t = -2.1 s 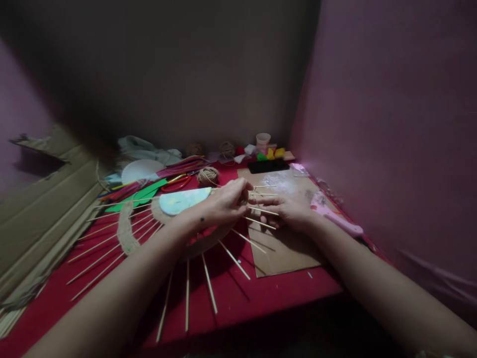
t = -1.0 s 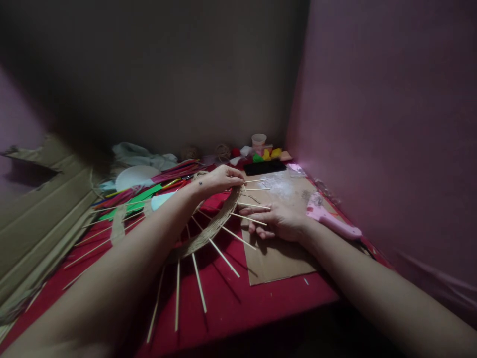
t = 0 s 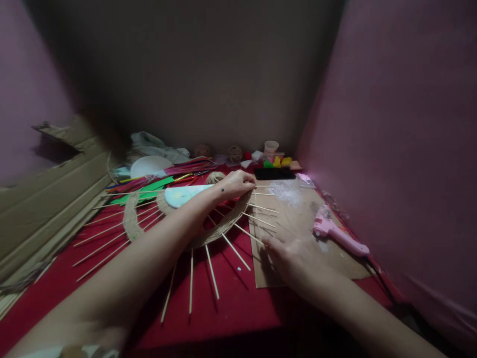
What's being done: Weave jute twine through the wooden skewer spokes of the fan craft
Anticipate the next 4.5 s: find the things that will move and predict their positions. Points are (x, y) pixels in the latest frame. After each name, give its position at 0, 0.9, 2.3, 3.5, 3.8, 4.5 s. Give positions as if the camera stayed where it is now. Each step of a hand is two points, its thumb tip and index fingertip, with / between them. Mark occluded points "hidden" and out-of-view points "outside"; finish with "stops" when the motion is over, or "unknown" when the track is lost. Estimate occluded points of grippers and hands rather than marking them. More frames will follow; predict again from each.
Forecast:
skewer and jute fan craft: (189, 216) (199, 227) (187, 228) stops
jute twine strand: hidden (256, 238) (264, 197) (289, 237) (287, 227) (282, 203)
left hand: (254, 187)/(255, 191) (258, 227)/(265, 227) (248, 238)/(247, 240) unknown
right hand: (269, 251)/(263, 252) (279, 267)/(255, 262) (304, 194)/(300, 203) (319, 253)/(334, 263) unknown

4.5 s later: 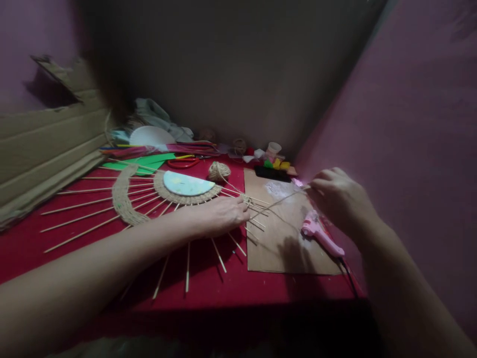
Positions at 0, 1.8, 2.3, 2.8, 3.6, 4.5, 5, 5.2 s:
ball of jute twine: (218, 172) (196, 159) (205, 158) stops
jute twine strand: (283, 199) (257, 118) (245, 180) (253, 201) (239, 191) (234, 188) stops
right hand: (304, 185)/(307, 197) (284, 54)/(268, 51) (261, 178)/(252, 177) (266, 202)/(260, 198) (253, 202)/(246, 204) (242, 201)/(252, 203) stops

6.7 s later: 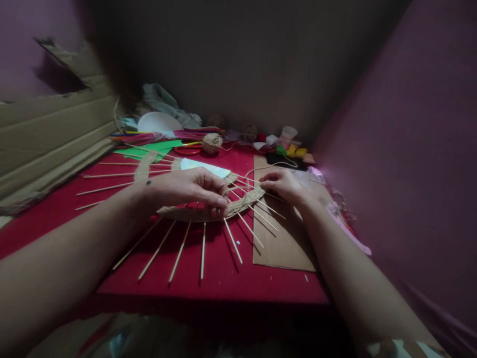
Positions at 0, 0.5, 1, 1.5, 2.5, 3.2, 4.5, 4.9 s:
skewer and jute fan craft: (202, 187) (200, 188) (200, 192) (200, 193) (206, 195) stops
jute twine strand: (247, 183) (245, 189) (245, 194) (245, 209) (264, 232) (278, 232) (220, 218) (218, 223)
left hand: (228, 208)/(224, 212) (228, 213)/(226, 220) (233, 220)/(230, 226) (238, 231)/(236, 237) (248, 255)/(241, 261) (264, 253)/(264, 258) (206, 217)/(201, 220) (200, 229)/(202, 234)
right hand: (261, 186)/(258, 186) (264, 190)/(262, 193) (256, 212)/(249, 210) (259, 215)/(248, 207) (256, 203)/(268, 216) (254, 218)/(245, 214) (252, 219)/(245, 212) (252, 220)/(247, 216)

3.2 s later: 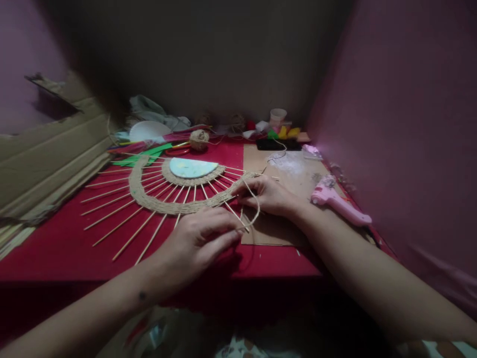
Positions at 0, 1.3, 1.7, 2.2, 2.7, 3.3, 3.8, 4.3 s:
jute twine strand: (256, 210) (206, 207) (201, 211) (198, 219) (197, 233) (193, 244) (180, 246) (166, 223)
left hand: (241, 231)/(244, 237) (190, 207)/(189, 211) (183, 217)/(187, 223) (188, 229)/(190, 233) (183, 254)/(188, 259) (175, 288)/(188, 288) (168, 287)/(180, 285) (150, 220)/(155, 227)
right hand: (241, 203)/(231, 199) (240, 204)/(231, 198) (238, 204)/(231, 201) (218, 210)/(208, 216) (222, 214)/(211, 224) (215, 216)/(209, 222) (192, 227)/(196, 229) (194, 218)/(194, 227)

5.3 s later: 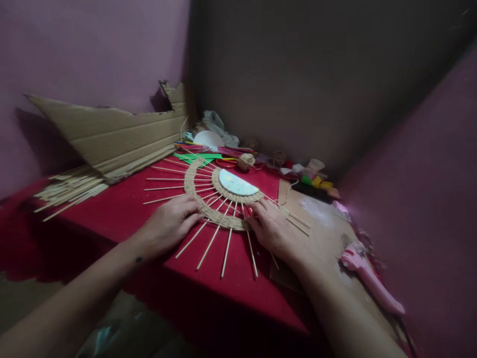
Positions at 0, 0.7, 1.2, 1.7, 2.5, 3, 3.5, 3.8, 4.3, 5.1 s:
ball of jute twine: (246, 162) (246, 162) (246, 162) (246, 162) (250, 171) stops
jute twine strand: (220, 217) (283, 196) (286, 172) (259, 174) (257, 152) (255, 186) (207, 215) (198, 230) (187, 240) (182, 233)
left hand: (204, 212)/(203, 218) (202, 211)/(202, 218) (197, 211)/(203, 217) (195, 214)/(204, 217) (194, 213)/(203, 221) (198, 213)/(202, 219) (197, 208)/(199, 216) (189, 222)/(190, 230) (174, 237)/(178, 246) (167, 227)/(171, 232)
right hand: (248, 216)/(245, 211) (306, 191)/(300, 191) unknown

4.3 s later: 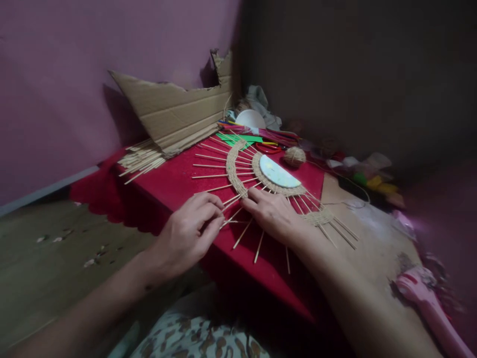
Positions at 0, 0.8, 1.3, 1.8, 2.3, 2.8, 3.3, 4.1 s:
jute twine strand: (231, 222) (225, 213) (234, 193) (221, 191) (210, 193) (207, 198) (216, 188) (217, 169)
left hand: (220, 218)/(223, 226) (213, 206)/(216, 211) (224, 181)/(223, 186) (209, 180)/(210, 185) (194, 182)/(196, 189) (187, 189)/(189, 197) (208, 170)/(207, 176) (206, 161)/(207, 164)
right hand: (247, 207)/(246, 210) (249, 205)/(247, 210) (249, 206)/(242, 206) (240, 196)/(230, 193) (232, 188)/(231, 191) (231, 187)/(232, 192) (234, 184)/(230, 188) (232, 188)/(223, 187)

